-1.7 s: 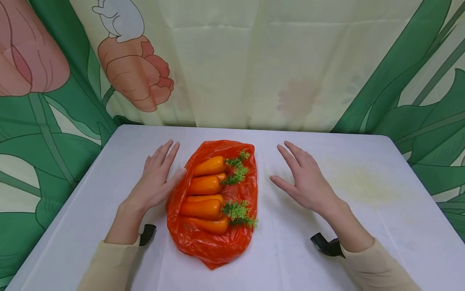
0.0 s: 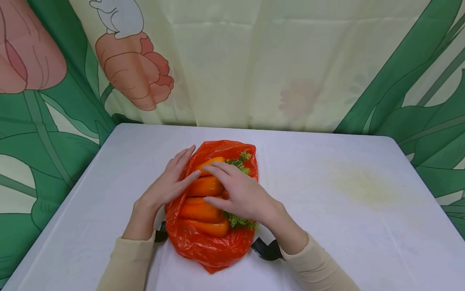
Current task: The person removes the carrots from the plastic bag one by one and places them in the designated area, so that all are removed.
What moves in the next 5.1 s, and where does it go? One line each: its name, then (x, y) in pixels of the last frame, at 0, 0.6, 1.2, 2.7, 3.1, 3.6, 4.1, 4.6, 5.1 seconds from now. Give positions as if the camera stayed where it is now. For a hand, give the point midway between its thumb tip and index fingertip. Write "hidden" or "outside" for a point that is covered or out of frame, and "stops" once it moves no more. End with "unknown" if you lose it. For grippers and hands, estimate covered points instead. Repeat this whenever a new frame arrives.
orange carrot with green top: (202, 212) (202, 212) (201, 210) (208, 205) (214, 199) (233, 181) (250, 169) (264, 161) (277, 157)
right hand: (206, 186) (198, 207) (198, 215) (212, 207) (223, 199) (242, 184) (256, 172) (273, 163) (287, 160)

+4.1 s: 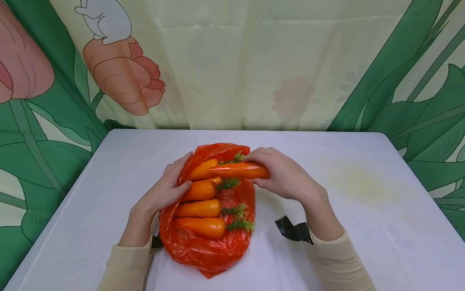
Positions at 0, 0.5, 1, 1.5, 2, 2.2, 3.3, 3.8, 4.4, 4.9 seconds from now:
orange carrot with green top: (243, 171) (258, 162) (271, 157) (281, 158) stops
right hand: (250, 174) (266, 164) (281, 160) (290, 160) (292, 161) (292, 162) (287, 159) stops

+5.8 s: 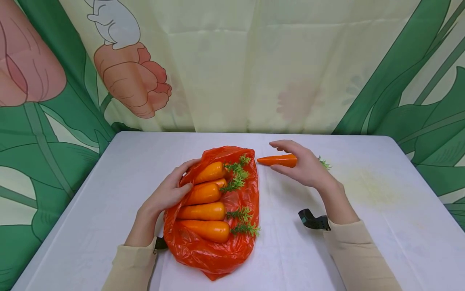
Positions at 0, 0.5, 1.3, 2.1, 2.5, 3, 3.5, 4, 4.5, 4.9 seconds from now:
right hand: (273, 158) (251, 170) (219, 196) (208, 218) (208, 218) (209, 224) (211, 229) (211, 234) (212, 232) (222, 230)

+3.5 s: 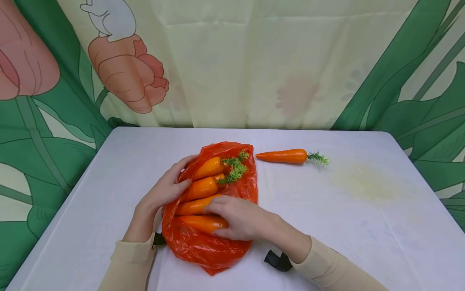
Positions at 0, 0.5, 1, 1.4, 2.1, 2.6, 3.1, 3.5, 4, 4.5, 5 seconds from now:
orange carrot with green top: (206, 224) (205, 225) (205, 224) (213, 223) (233, 205) (253, 192) (273, 180) (283, 176) (288, 173) stops
right hand: (209, 226) (209, 230) (211, 228) (221, 226) (241, 207) (260, 195) (281, 184) (291, 179) (297, 175) (298, 176) (302, 176)

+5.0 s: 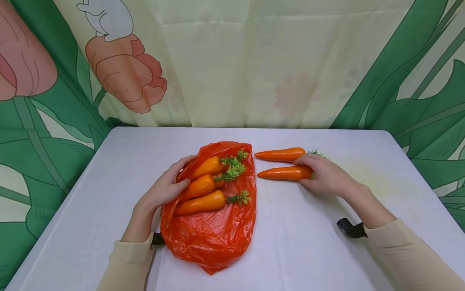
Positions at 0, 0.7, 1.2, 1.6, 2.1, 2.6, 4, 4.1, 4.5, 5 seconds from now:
right hand: (301, 175) (302, 172) (302, 171) (302, 170) (296, 168) (278, 169) (241, 188) (238, 190) (228, 196) (220, 200)

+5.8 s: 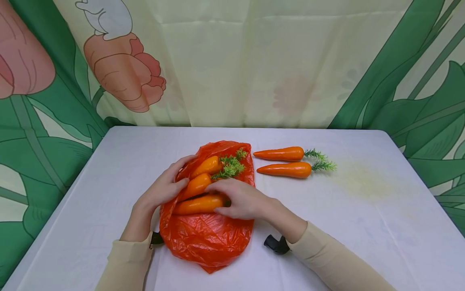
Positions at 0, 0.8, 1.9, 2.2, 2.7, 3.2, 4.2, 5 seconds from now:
orange carrot with green top: (202, 205) (201, 210) (202, 210) (208, 211) (221, 210) (236, 204) (267, 190) (286, 184)
right hand: (211, 202) (204, 211) (211, 211) (217, 211) (230, 211) (244, 204) (277, 193) (294, 186)

